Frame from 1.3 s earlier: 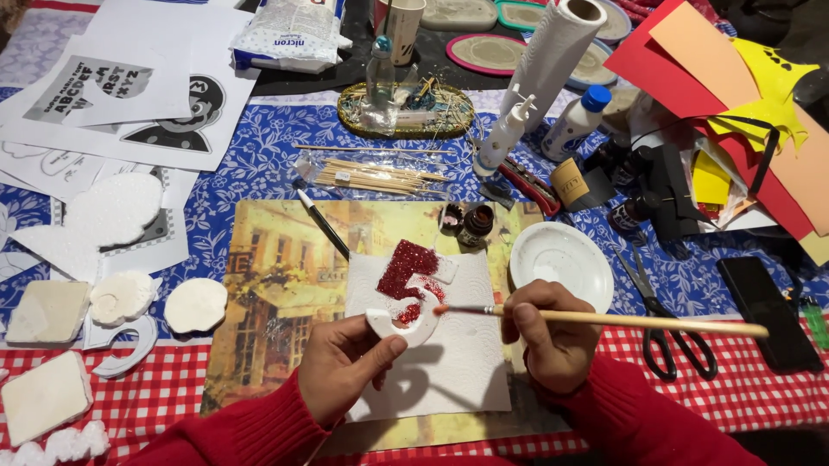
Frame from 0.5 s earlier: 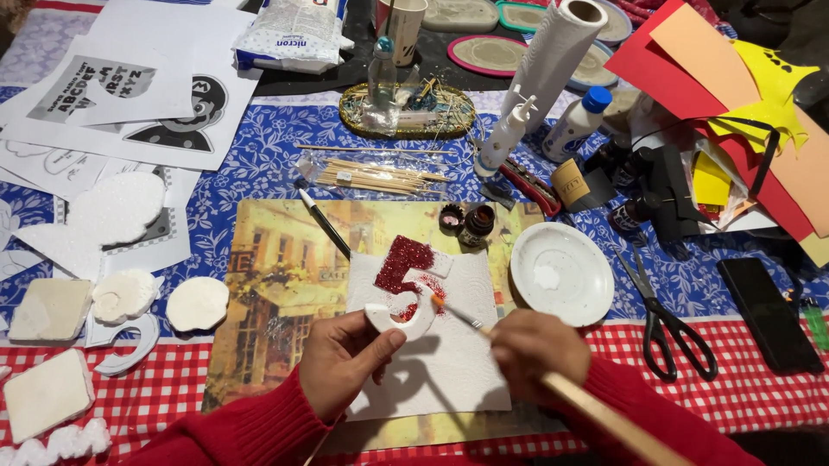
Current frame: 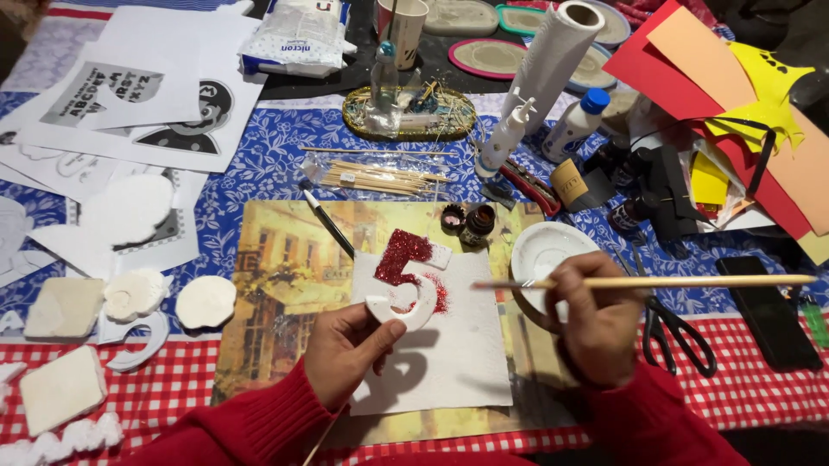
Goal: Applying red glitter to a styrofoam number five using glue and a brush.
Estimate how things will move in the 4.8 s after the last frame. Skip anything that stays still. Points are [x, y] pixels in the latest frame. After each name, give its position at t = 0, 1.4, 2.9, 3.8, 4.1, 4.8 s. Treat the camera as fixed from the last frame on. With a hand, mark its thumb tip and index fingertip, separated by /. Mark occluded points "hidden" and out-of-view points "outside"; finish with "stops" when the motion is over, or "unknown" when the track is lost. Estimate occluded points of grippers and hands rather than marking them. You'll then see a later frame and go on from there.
styrofoam number five on a skewer: [409, 278] [418, 263] [421, 270] [432, 282] stops
long wooden paintbrush: [644, 282] [666, 291] [547, 379] [574, 382] [549, 387] [516, 385]
right hand: [568, 279]/[559, 283] [640, 278]/[630, 282] [523, 343]/[507, 320] [483, 333]/[487, 330] [467, 339]/[477, 331] [463, 344]/[467, 334]

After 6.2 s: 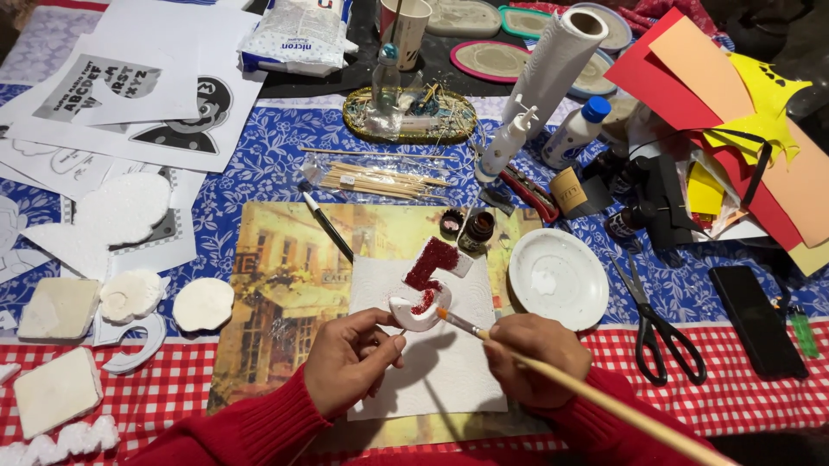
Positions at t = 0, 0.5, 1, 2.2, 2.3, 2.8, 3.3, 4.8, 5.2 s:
styrofoam number five on a skewer: [427, 282] [425, 282] [428, 284] [425, 280] [425, 279] [415, 271] [413, 270] [419, 273] [424, 276]
long wooden paintbrush: [583, 388] [534, 384] [521, 393] [595, 358] [582, 366] [580, 370] [597, 361] [575, 402] [602, 354]
left hand: [399, 342]/[407, 330] [399, 342]/[407, 329] [402, 343]/[412, 331] [400, 340]/[408, 326] [398, 339]/[406, 324] [393, 331]/[402, 319] [391, 327]/[402, 316] stops
right hand: [479, 340]/[491, 335] [473, 338]/[482, 328] [465, 354]/[465, 339] [492, 323]/[494, 317] [479, 324]/[486, 316] [495, 335]/[487, 326] [508, 314]/[501, 309] [486, 366]/[489, 359] [522, 313]/[512, 304]

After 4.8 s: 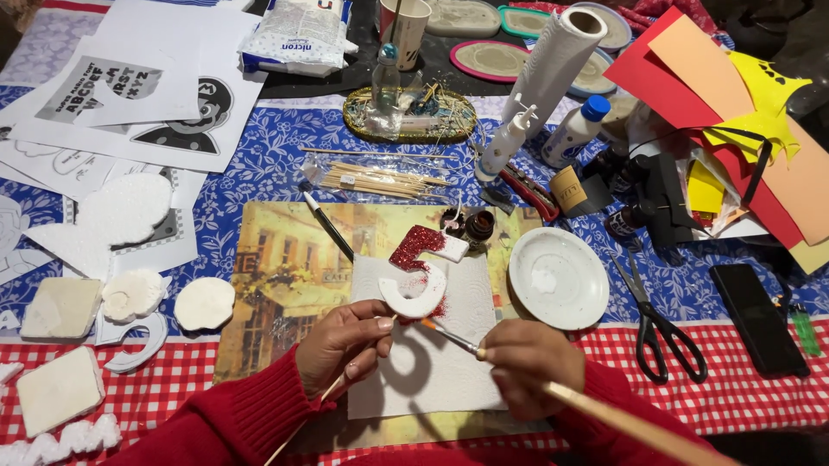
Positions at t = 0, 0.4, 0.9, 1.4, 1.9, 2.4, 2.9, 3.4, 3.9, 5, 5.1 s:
styrofoam number five on a skewer: [418, 272] [424, 274] [423, 275] [419, 273] [418, 272] [418, 272] [416, 270] [423, 276] [427, 284] [446, 306] [443, 304]
long wooden paintbrush: [574, 399] [600, 351] [601, 330] [568, 394] [593, 373] [589, 392] [588, 393] [592, 340] [603, 341] [624, 329] [630, 325]
left hand: [383, 320]/[401, 316] [385, 327]/[405, 318] [385, 326]/[405, 319] [384, 324]/[399, 321] [383, 322]/[401, 318] [384, 324]/[400, 318] [391, 326]/[403, 318] [396, 333]/[406, 323] [399, 339]/[407, 331] [401, 359]/[414, 344] [401, 357]/[413, 342]
right hand: [485, 363]/[488, 356] [520, 310]/[511, 302] [523, 327]/[508, 319] [502, 364]/[502, 354] [509, 353]/[500, 344] [495, 362]/[493, 352] [484, 350]/[487, 344] [503, 321]/[493, 317] [525, 317]/[513, 307] [540, 322]/[529, 311] [544, 318]/[533, 310]

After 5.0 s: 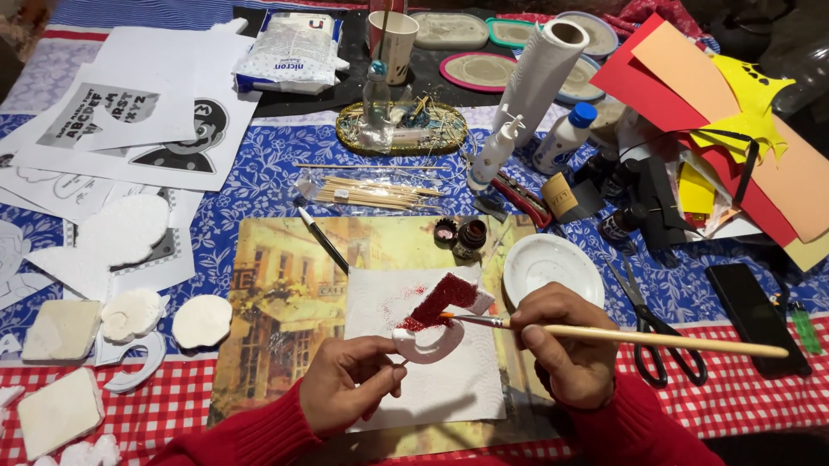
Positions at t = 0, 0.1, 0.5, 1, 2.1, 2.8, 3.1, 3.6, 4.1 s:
styrofoam number five on a skewer: [440, 317] [438, 316] [416, 291] [425, 304] [431, 312] [430, 312] [430, 314] [425, 307] [424, 303]
long wooden paintbrush: [614, 335] [621, 331] [630, 335] [543, 379] [563, 327] [564, 322] [558, 314] [583, 372] [584, 379]
left hand: [397, 373]/[410, 356] [397, 371]/[409, 355] [385, 353]/[400, 339] [391, 365]/[412, 356] [388, 376]/[414, 364] [387, 374]/[413, 362] [388, 375]/[413, 366] [385, 370]/[411, 359] [386, 364]/[413, 349]
right hand: [531, 331]/[521, 320] [536, 327]/[525, 319] [536, 334]/[524, 329] [486, 342]/[494, 326] [526, 319]/[513, 305] [527, 310]/[513, 302] [521, 307]/[507, 299] [527, 339]/[523, 320] [537, 352]/[542, 333]

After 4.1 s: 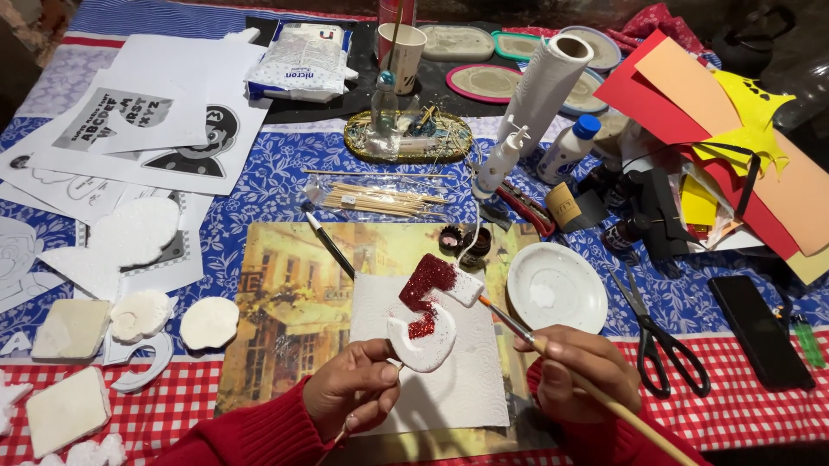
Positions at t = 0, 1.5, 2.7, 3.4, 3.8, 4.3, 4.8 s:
styrofoam number five on a skewer: [429, 309] [443, 330] [427, 312] [424, 311] [425, 311] [419, 306] [402, 339]
long wooden paintbrush: [589, 387] [646, 309] [654, 288] [605, 291] [605, 298] stops
small brown bottle of red glitter: [474, 247] [474, 247] [474, 247] [474, 247] [474, 247] [484, 238] [485, 318]
left hand: [391, 370]/[418, 355] [403, 379]/[417, 368] [393, 370]/[406, 357] [390, 369]/[404, 353] [393, 370]/[404, 355] [389, 370]/[403, 354] [373, 396]/[386, 388]
right hand: [542, 361]/[547, 341] [602, 309]/[586, 299] [612, 281]/[611, 284] [622, 284]/[612, 293] [500, 281]/[516, 240] [467, 253]/[490, 226] [481, 339]/[483, 281]

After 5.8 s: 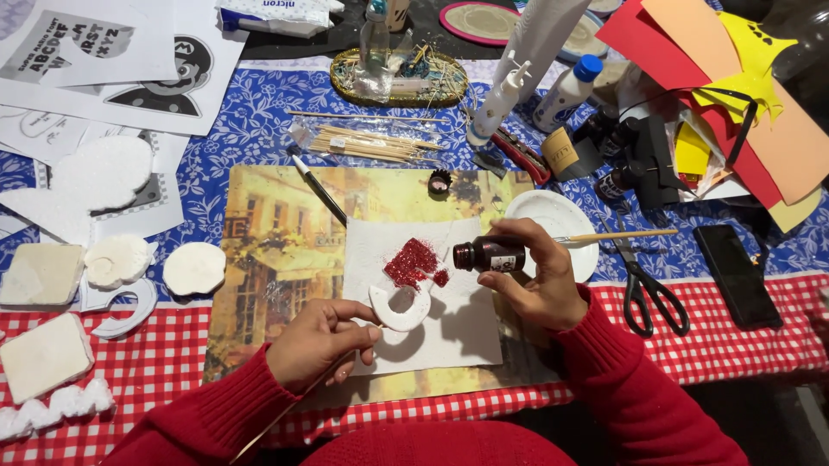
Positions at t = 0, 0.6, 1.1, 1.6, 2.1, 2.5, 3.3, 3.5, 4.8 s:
small brown bottle of red glitter: [490, 255] [484, 254] [480, 257] [483, 252] [490, 258] [494, 259] [486, 266] [482, 264] [469, 260]
right hand: [482, 278]/[496, 227] [477, 276]/[487, 234] [471, 277]/[482, 235] [475, 275]/[483, 234] [483, 282]/[496, 230] [484, 278]/[498, 230] [479, 288]/[488, 249] [474, 285]/[482, 244] [461, 284]/[471, 237]

